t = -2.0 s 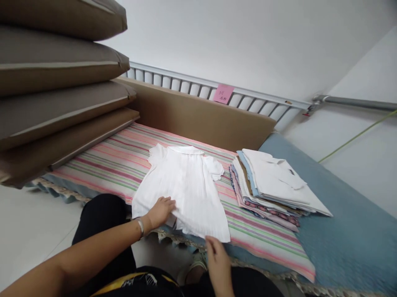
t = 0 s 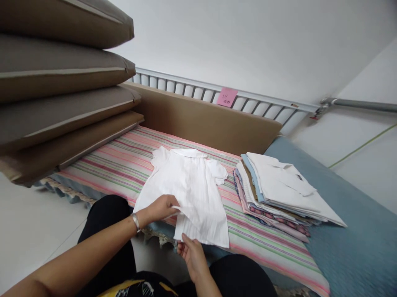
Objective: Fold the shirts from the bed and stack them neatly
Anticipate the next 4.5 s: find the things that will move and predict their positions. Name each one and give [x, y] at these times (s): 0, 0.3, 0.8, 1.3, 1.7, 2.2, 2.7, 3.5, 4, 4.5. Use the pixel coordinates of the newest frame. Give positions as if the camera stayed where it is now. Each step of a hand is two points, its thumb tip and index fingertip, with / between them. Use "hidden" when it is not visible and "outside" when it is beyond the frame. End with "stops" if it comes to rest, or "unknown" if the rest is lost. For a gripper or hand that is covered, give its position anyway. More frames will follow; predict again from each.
white short-sleeved blouse with ties: [186, 194] [183, 194] [183, 193] [188, 188] [185, 186] [185, 186] [186, 184] [185, 196] [184, 196] [183, 193]
right hand: [183, 233]/[184, 238] [176, 236]/[177, 242] [212, 215]/[212, 209] [210, 186]/[209, 186] [209, 169]/[209, 167] [210, 163]/[211, 163] [198, 167]/[200, 163] [218, 193]/[221, 187] [228, 218]/[230, 211] [225, 254]/[224, 242]

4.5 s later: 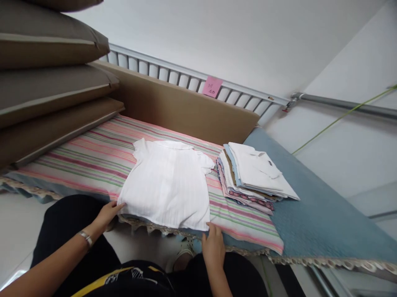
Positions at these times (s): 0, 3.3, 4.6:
white short-sleeved blouse with ties: [169, 183] [159, 180] [158, 183]
right hand: [207, 233]/[206, 223] [179, 176]/[182, 173] [171, 212]/[171, 205]

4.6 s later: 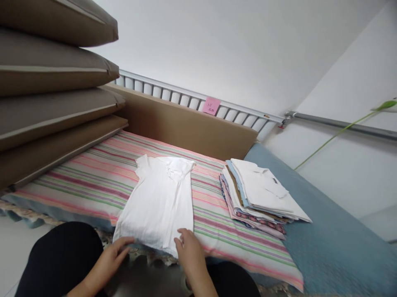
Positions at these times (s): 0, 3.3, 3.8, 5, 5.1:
white short-sleeved blouse with ties: [161, 205] [168, 202] [171, 208] [173, 211] [175, 210]
left hand: [130, 245]/[132, 240] [153, 229]/[149, 240] [145, 238]/[145, 238] [140, 248]/[138, 247] [151, 228]/[152, 227]
right hand: [177, 240]/[176, 231] [167, 180]/[168, 175] [198, 239]/[197, 239] unknown

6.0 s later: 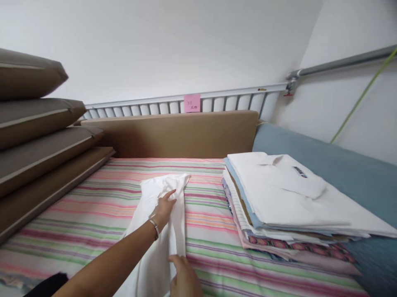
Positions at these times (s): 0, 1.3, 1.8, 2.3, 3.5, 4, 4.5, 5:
white short-sleeved blouse with ties: [158, 231] [168, 231] [164, 239] [161, 253] [155, 261] [138, 276] outside [88, 296]
left hand: [176, 201]/[175, 192] [210, 195]/[210, 196] [174, 193]/[171, 195] [165, 200]/[162, 196] outside outside outside outside/[46, 280]

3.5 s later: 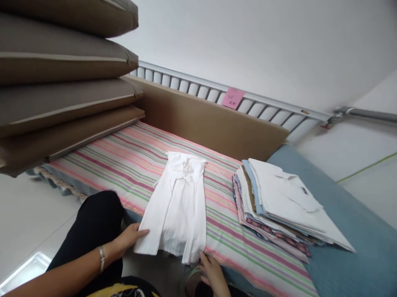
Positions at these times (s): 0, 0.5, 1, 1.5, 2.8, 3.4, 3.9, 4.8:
white short-sleeved blouse with ties: [179, 206] [175, 209] [163, 234] [170, 204] [188, 166] [174, 193] stops
left hand: [152, 230]/[153, 231] [147, 231]/[153, 227] [111, 263]/[125, 243] [134, 191]/[141, 187] [178, 144]/[176, 143] [134, 196]/[141, 194] [152, 181]/[152, 181] [154, 179]/[151, 181]
right hand: [202, 247]/[196, 255] [199, 250]/[202, 245] unknown

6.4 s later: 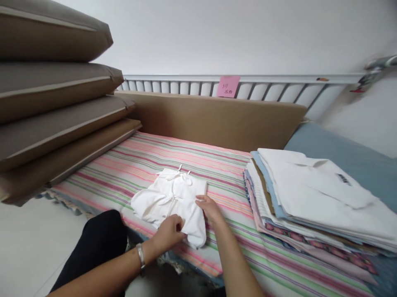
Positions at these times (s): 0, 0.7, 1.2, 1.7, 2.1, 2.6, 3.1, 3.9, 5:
left hand: [181, 234]/[180, 231] [189, 214]/[188, 213] [187, 224]/[189, 222] [156, 215]/[160, 205] [134, 207]/[133, 203] [141, 203]/[136, 205] [143, 204]/[142, 206] [153, 191]/[151, 192] [167, 200]/[168, 190]
right hand: [196, 200]/[197, 198] [199, 219]/[200, 217] [203, 215]/[206, 209] [189, 219]/[188, 209] [193, 217]/[191, 203] [190, 212]/[191, 204] [191, 210]/[190, 205] [193, 207]/[196, 200] [185, 213]/[188, 201]

